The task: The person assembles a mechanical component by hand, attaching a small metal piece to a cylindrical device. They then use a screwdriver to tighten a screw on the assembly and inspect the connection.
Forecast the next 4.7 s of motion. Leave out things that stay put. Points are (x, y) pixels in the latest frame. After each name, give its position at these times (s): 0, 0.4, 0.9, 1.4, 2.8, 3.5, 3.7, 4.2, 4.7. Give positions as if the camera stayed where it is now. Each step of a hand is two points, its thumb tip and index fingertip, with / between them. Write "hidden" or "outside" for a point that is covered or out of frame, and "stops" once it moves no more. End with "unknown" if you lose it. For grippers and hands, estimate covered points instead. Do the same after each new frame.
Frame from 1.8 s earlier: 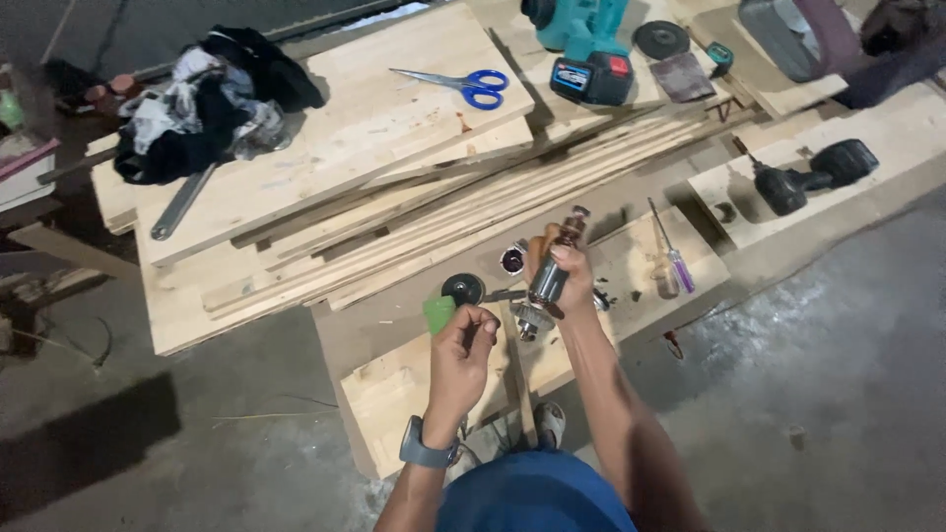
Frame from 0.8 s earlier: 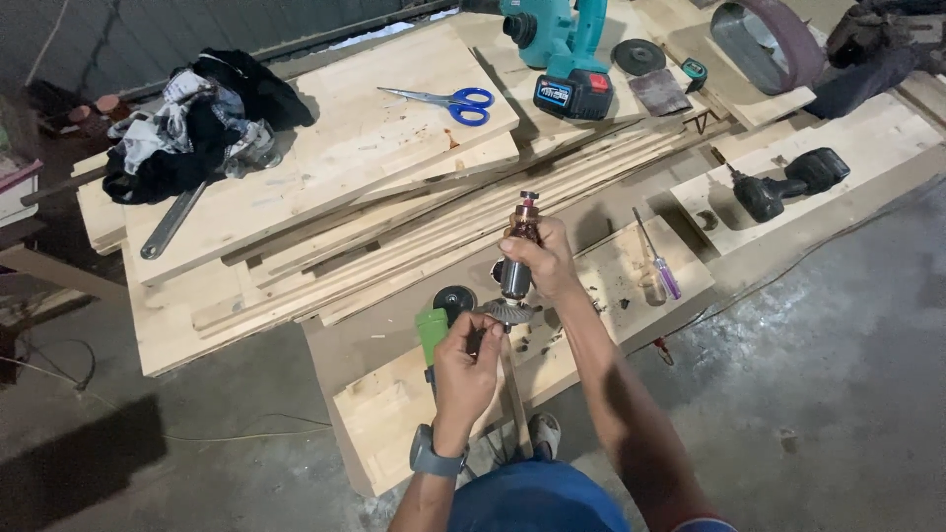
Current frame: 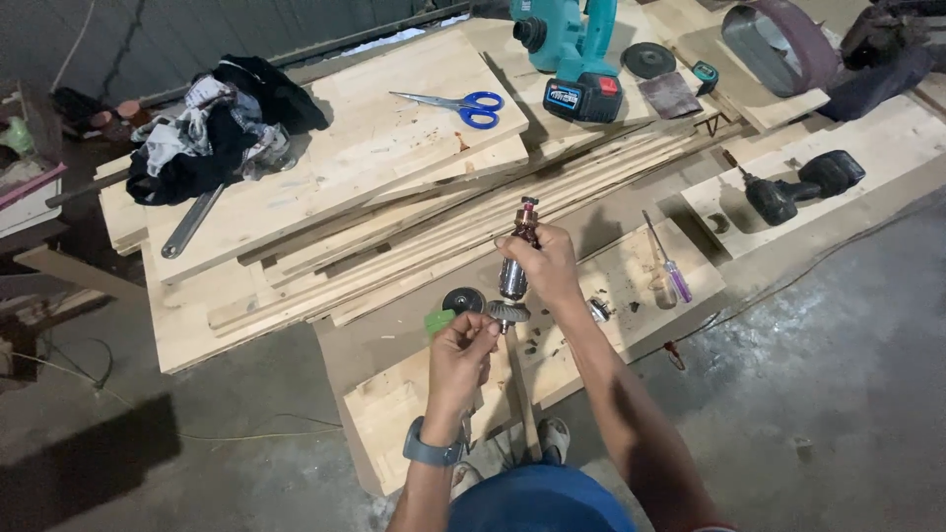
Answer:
metal motor armature with fan: (514, 272) (510, 270) (508, 271) (508, 272) (503, 282) stops
small dark metal pinion gear: (492, 325) (487, 318) (480, 318) (484, 324) (491, 345) stops
left hand: (493, 325)/(494, 329) (484, 324)/(492, 323) (481, 326)/(488, 331) (491, 332)/(487, 334) (498, 345)/(493, 346) stops
right hand: (496, 241)/(510, 257) (496, 242)/(508, 257) (495, 244)/(507, 259) (494, 247)/(508, 260) (484, 256)/(497, 269) stops

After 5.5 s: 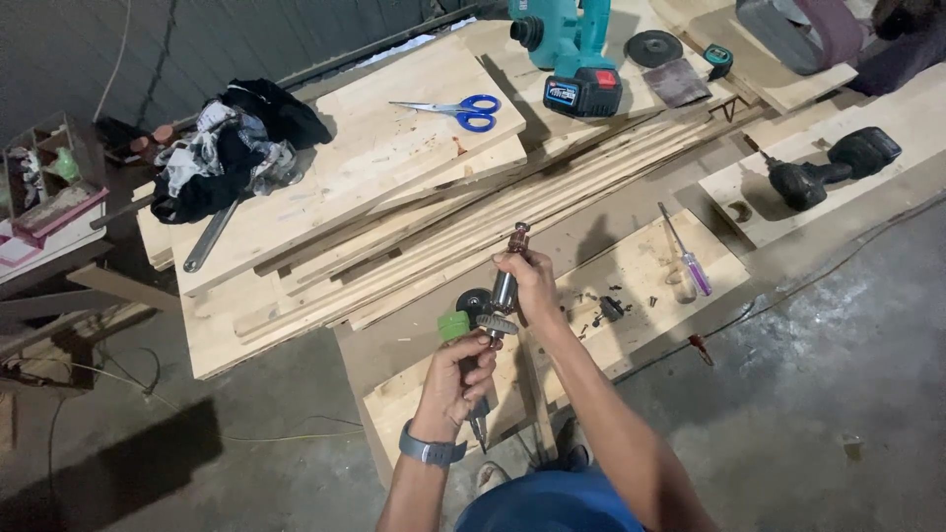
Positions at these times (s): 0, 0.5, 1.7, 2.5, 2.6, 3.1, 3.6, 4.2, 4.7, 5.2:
metal motor armature with fan: (506, 287) (507, 289) (513, 286) (513, 281) (515, 279) (525, 277) (528, 272) (533, 269) (531, 271) (530, 277)
small dark metal pinion gear: (489, 344) (486, 343) (482, 337) (483, 332) (483, 332) (484, 329) (479, 330) (451, 328) (457, 328) (467, 326)
left hand: (484, 339)/(489, 343) (466, 326)/(488, 343) (488, 343)/(485, 352) (485, 332)/(484, 335) (484, 335)/(482, 332) (496, 329)/(487, 332) (497, 344)/(477, 341) (442, 330)/(450, 311) (455, 336)/(451, 314) (473, 335)/(454, 317)
right hand: (492, 255)/(502, 268) (497, 259)/(504, 270) (512, 255)/(509, 267) (512, 248)/(516, 261) (515, 247)/(520, 260) (531, 245)/(527, 256) (552, 246)/(536, 247) (555, 241)/(541, 245) (547, 236)/(551, 252) (544, 237)/(549, 249)

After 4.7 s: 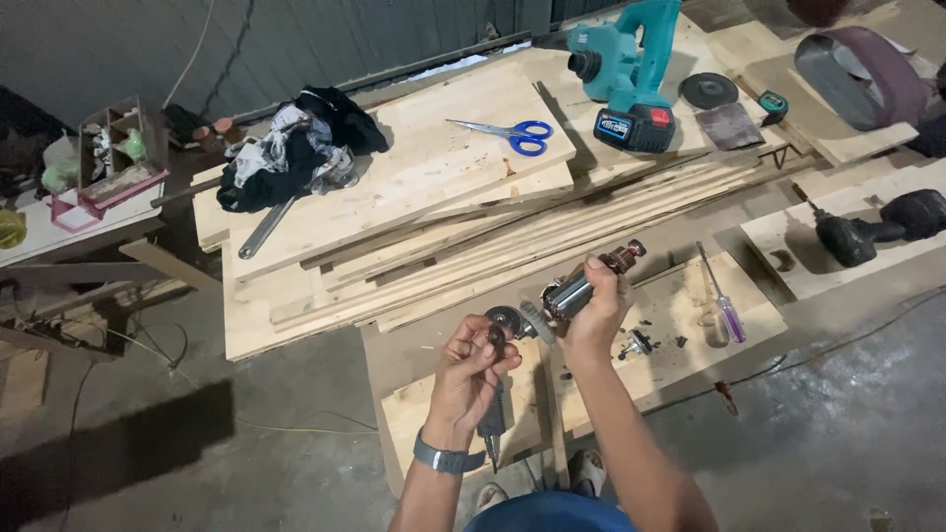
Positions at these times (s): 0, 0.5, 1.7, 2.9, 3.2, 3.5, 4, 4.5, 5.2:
metal motor armature with fan: (575, 291) (572, 297) (576, 303) (517, 355) (489, 394) (422, 418) (406, 427) (411, 427) (397, 421)
small dark metal pinion gear: (495, 338) (505, 338) (516, 342) (478, 369) (457, 418) (411, 461) (394, 470) (402, 466) (396, 461)
left hand: (493, 346)/(490, 324) (510, 347)/(493, 328) (523, 355)/(510, 351) (488, 378)/(481, 360) (466, 425)/(460, 409) (422, 455)/(413, 451) (405, 466)/(396, 462) (411, 462)/(405, 459) (405, 466)/(395, 453)
right hand: (595, 259)/(597, 275) (591, 260)/(595, 273) (595, 274)/(589, 288) (537, 333)/(533, 346) (522, 375)/(520, 379) (437, 388)/(449, 397) (424, 395)/(440, 407) (426, 410)/(453, 403) (521, 419)/(510, 416)

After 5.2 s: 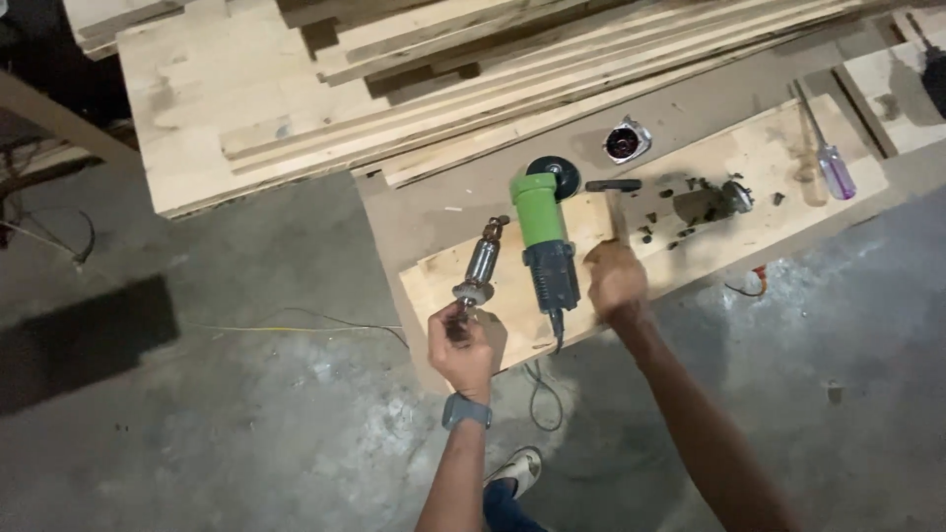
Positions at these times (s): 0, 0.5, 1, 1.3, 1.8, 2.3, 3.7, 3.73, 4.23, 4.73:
small dark metal pinion gear: (460, 318) (460, 318) (454, 325) (401, 338) (301, 363) (255, 402) (355, 364) (356, 364) (362, 365) (347, 369)
left hand: (470, 323)/(459, 308) (467, 322)/(455, 304) (455, 335)/(443, 316) (401, 346)/(396, 322) (287, 365)/(316, 337) (271, 389)/(295, 354) (339, 383)/(353, 346) (340, 383)/(354, 346) (341, 382)/(360, 348) (336, 380)/(361, 349)
right hand: (597, 269)/(583, 267) (515, 319)/(515, 310) (483, 330)/(487, 327) (436, 333)/(435, 334) (280, 383)/(283, 385) (230, 422)/(234, 418) (379, 369)/(372, 369) (380, 369)/(373, 370) (391, 370)/(384, 371) (463, 347)/(459, 341)

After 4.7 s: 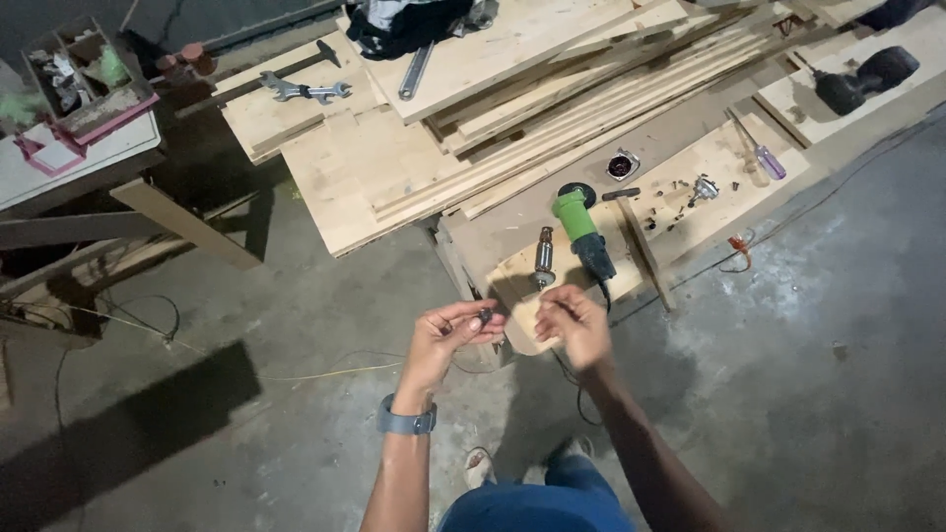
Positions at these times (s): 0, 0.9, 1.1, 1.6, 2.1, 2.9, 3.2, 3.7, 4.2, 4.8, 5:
metal motor armature with fan: (544, 257) (531, 252) (575, 197) (668, 173) (650, 148) (661, 141) (669, 139) (671, 148) (670, 152) (670, 163) (671, 163)
small dark metal pinion gear: (486, 315) (515, 256) (520, 235) (563, 179) (545, 155) (554, 142) (562, 139) (566, 135) (566, 140) stops
left hand: (483, 320)/(491, 303) (513, 255)/(515, 241) (517, 236)/(519, 221) (554, 178)/(560, 160) (536, 162)/(539, 142) (541, 145)/(532, 143) (551, 137)/(542, 138) (558, 134)/(550, 137) (557, 139)/(551, 138) (554, 146)/(546, 145) (554, 147)/(545, 147)
right hand: (547, 304)/(542, 302) (535, 243)/(537, 234) (570, 191)/(568, 194) (667, 185)/(669, 174) (649, 155)/(646, 143) (652, 144)/(684, 107) (657, 142)/(692, 109) (650, 148)/(701, 126) (654, 152)/(685, 134) (654, 163)/(685, 154) (654, 164)/(686, 158)

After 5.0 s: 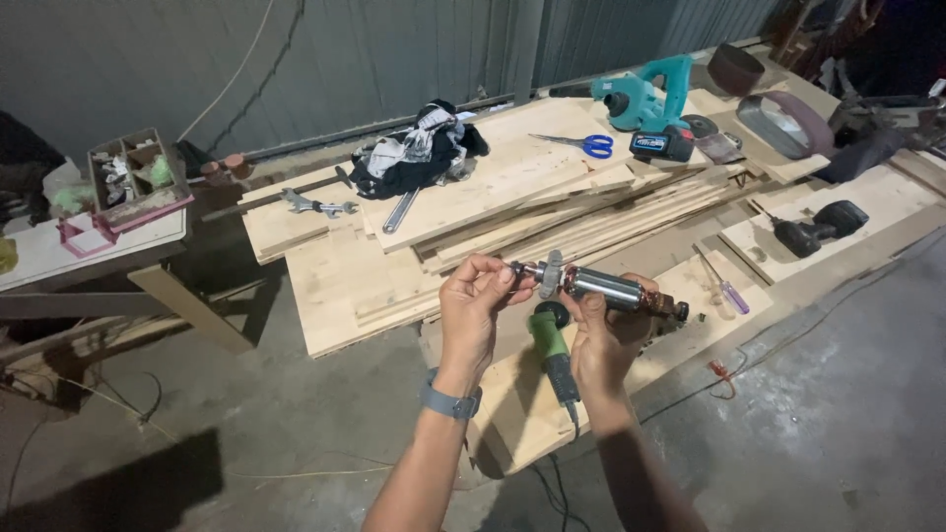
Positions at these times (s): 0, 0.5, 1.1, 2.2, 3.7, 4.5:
metal motor armature with fan: (603, 288) (597, 282) (589, 285) (582, 314) (524, 379) (530, 382)
small dark metal pinion gear: (516, 269) (516, 271) (511, 282) (501, 313) (480, 378) (501, 382)
left hand: (508, 269)/(502, 269) (508, 269)/(504, 271) (503, 279)/(499, 281) (494, 311)/(489, 315) (476, 378)/(473, 378) (496, 382)/(493, 383)
right hand: (588, 288)/(617, 284) (599, 280)/(607, 290) (603, 277)/(588, 291) (583, 305)/(573, 311) (514, 387)/(529, 381) (537, 390)/(542, 386)

